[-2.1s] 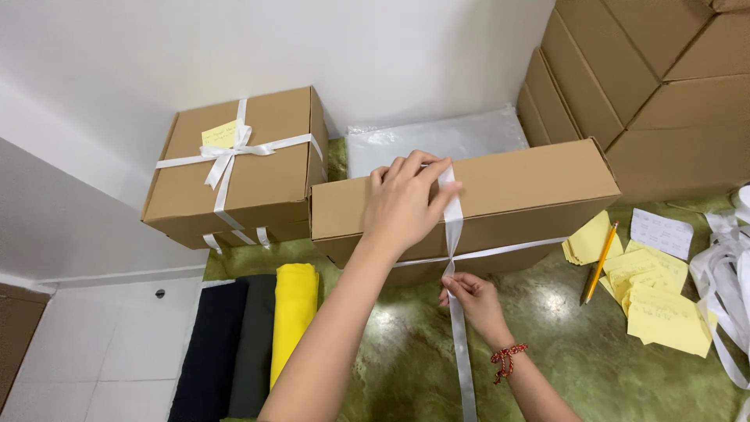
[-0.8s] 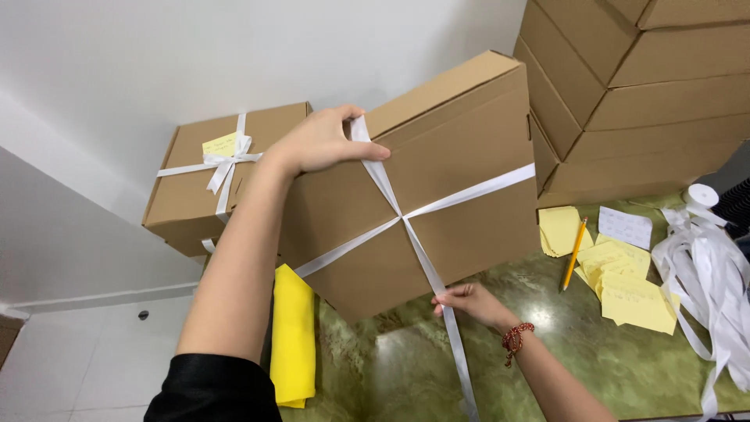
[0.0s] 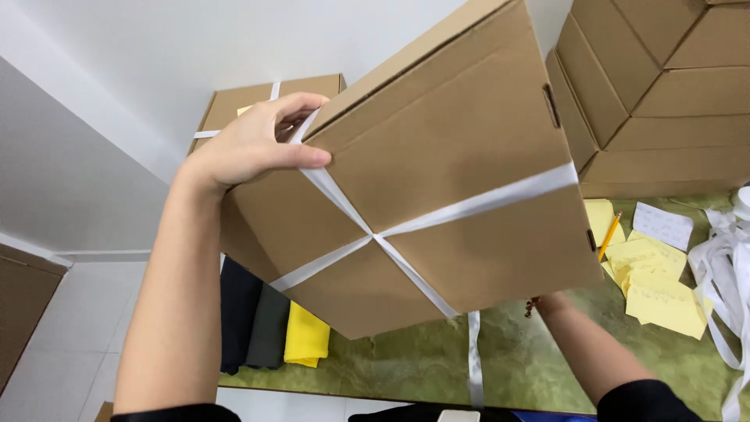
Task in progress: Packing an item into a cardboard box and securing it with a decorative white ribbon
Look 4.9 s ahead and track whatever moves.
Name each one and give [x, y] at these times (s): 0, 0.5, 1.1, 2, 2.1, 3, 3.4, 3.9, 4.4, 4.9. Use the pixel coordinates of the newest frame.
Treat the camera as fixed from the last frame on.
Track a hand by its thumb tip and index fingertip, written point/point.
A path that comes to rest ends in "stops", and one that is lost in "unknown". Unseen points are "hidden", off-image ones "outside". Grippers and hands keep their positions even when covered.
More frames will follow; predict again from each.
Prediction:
brown cardboard box: [404, 188] [461, 300] [437, 312] [456, 287] stops
white ribbon length: [375, 237] [370, 276] [433, 268] [461, 282] [463, 282] [469, 284] [463, 282] [458, 283] [455, 280] [459, 286]
left hand: [329, 167]/[335, 112] [384, 350]/[400, 221] [422, 379]/[419, 318] [463, 332]/[466, 313] [459, 323]/[458, 298] [467, 290]/[465, 290] [453, 197]/[455, 200] [444, 167]/[427, 143] [440, 305]/[440, 284] [458, 303]/[457, 303]
right hand: [476, 261]/[463, 251] [500, 239]/[468, 243] [464, 227]/[441, 222] [461, 268]/[453, 260] [468, 278]/[458, 274] [481, 341]/[491, 372] [479, 347]/[483, 366] [472, 350]/[473, 365] [472, 342]/[477, 369] [469, 351]/[476, 369]

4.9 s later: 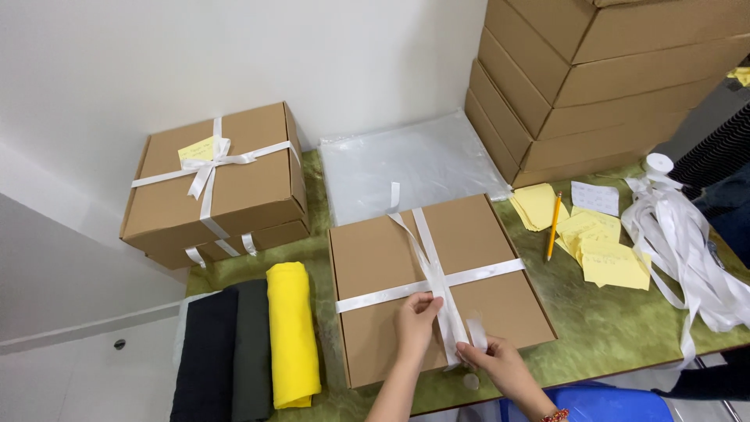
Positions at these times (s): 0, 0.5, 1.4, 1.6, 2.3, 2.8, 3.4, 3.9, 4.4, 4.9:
white ribbon length: [437, 284] [440, 284] [430, 275] [429, 274] [431, 269] [431, 275] [433, 285] [424, 300] [426, 289] [426, 284]
left hand: [440, 300]/[438, 301] [436, 271]/[439, 273] [425, 264]/[424, 266] [423, 258]/[422, 262] [423, 254]/[422, 255] [428, 254]/[422, 251] [423, 257]/[420, 259] [403, 256]/[399, 252] [409, 282]/[407, 276] [428, 267]/[433, 259]
right hand: [459, 345]/[469, 361] [454, 354]/[456, 364] [410, 203]/[411, 204] [415, 203]/[413, 203] [419, 193]/[415, 195] [424, 203]/[424, 202] [445, 304]/[438, 319] [456, 314]/[450, 319] [427, 210]/[418, 213] [432, 200]/[421, 202]

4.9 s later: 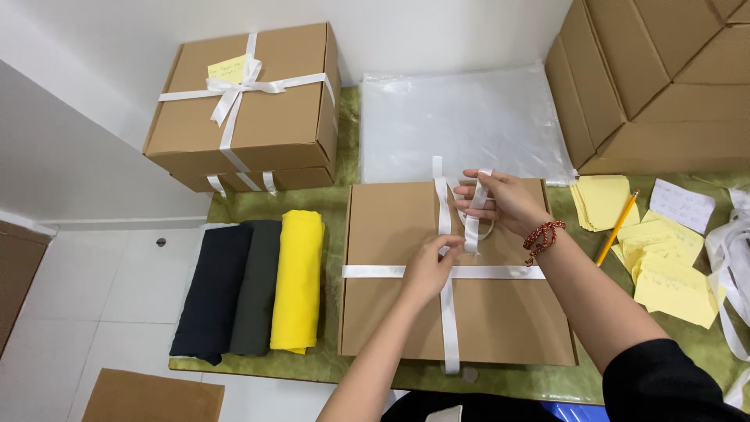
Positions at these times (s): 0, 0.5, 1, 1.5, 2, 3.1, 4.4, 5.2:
white ribbon length: [448, 268] [451, 267] [453, 266] [456, 262] [455, 268] [446, 284] [443, 273] [443, 274]
left hand: [454, 250]/[462, 242] [453, 268]/[458, 257] [458, 272]/[462, 252] [465, 277]/[459, 260] [450, 289]/[457, 296] [438, 370]/[466, 357] [419, 301]/[427, 284] [432, 274]/[434, 283]
right hand: [479, 175]/[464, 174] [468, 196]/[452, 198] [460, 188]/[452, 187] [465, 206]/[466, 217] [462, 233]/[475, 245] [455, 407]/[458, 404] [436, 252]/[448, 251] [424, 339]/[442, 363]

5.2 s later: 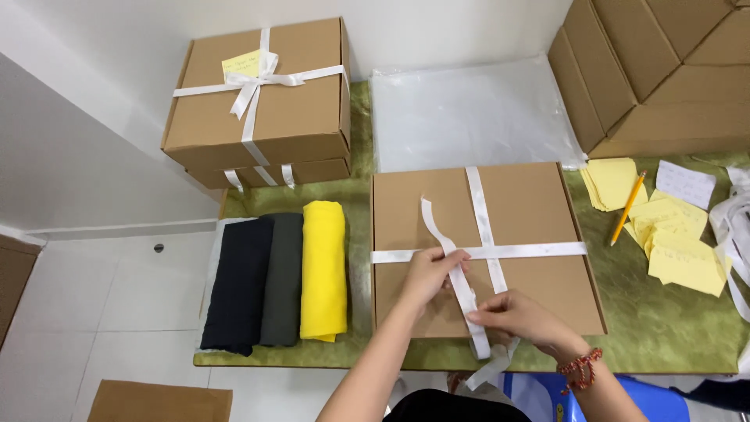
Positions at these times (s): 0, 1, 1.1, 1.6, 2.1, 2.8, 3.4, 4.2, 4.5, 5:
white ribbon length: [478, 252] [479, 255] [481, 254] [486, 249] [481, 251] [488, 236] [482, 243] [484, 245] [482, 245] [482, 252]
left hand: [466, 254]/[468, 262] [443, 273]/[447, 268] [449, 264]/[448, 252] [453, 237]/[459, 232] [471, 238]/[461, 218] [469, 144]/[463, 143] [475, 212]/[466, 212] [467, 202]/[452, 185] [459, 263]/[461, 261] [462, 351]/[466, 349]
right hand: [466, 316]/[485, 338] [477, 297]/[473, 303] [479, 299]/[473, 306] [485, 301]/[480, 315] [478, 268]/[472, 278] [471, 207]/[473, 213] [464, 135]/[470, 147] [501, 284]/[504, 298] [492, 355]/[491, 340] [472, 361]/[478, 354]

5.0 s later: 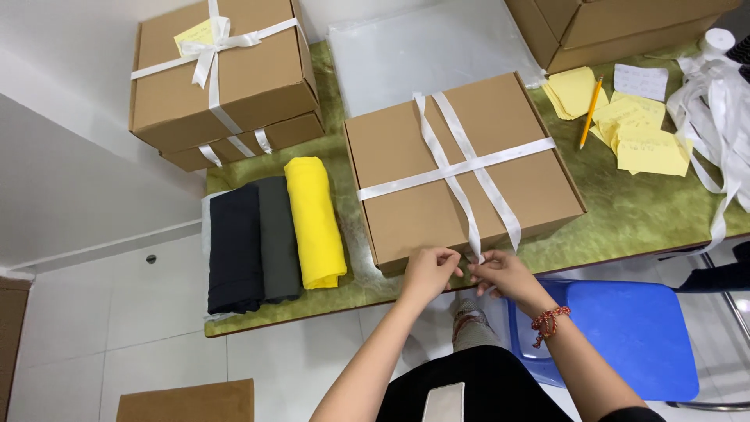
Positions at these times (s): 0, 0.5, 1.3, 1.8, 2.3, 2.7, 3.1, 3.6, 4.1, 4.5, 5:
left hand: [456, 257]/[460, 257] [466, 215]/[456, 213] [442, 188]/[433, 190] [442, 136]/[437, 143] [433, 106]/[429, 106] [427, 90]/[420, 90] [446, 124]/[434, 126] [443, 150]/[437, 150] [445, 150]/[438, 150] [449, 141]/[443, 141] [452, 155]/[449, 157]
right hand: [468, 268]/[473, 264] [476, 235]/[478, 235] [465, 227]/[470, 238] [468, 228]/[472, 238] [489, 181]/[490, 179] [446, 123]/[449, 121] [431, 124]/[434, 124] [480, 168]/[489, 168] [478, 182]/[488, 190] [473, 180]/[472, 206] [463, 210]/[463, 233]

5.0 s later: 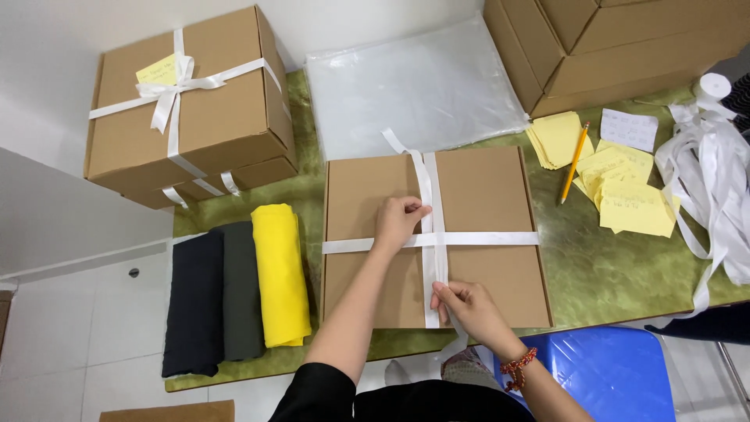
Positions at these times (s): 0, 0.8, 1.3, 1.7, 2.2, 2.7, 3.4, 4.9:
white ribbon length: [434, 239] [436, 244] [441, 244] [445, 244] [425, 258] [419, 253] [435, 236] [437, 240]
left hand: [428, 210]/[425, 211] [458, 226]/[452, 240] [454, 243]/[455, 241] [457, 258]/[456, 236] [414, 273]/[407, 259] [393, 256]/[389, 255] [408, 244]/[400, 241] [403, 244]/[433, 243]
right hand: [433, 282]/[432, 308] [396, 301]/[379, 293] [459, 250]/[456, 244] [469, 241]/[470, 237] [470, 278]/[475, 279] [468, 255]/[468, 254] [491, 219]/[494, 224] [465, 222]/[471, 242]

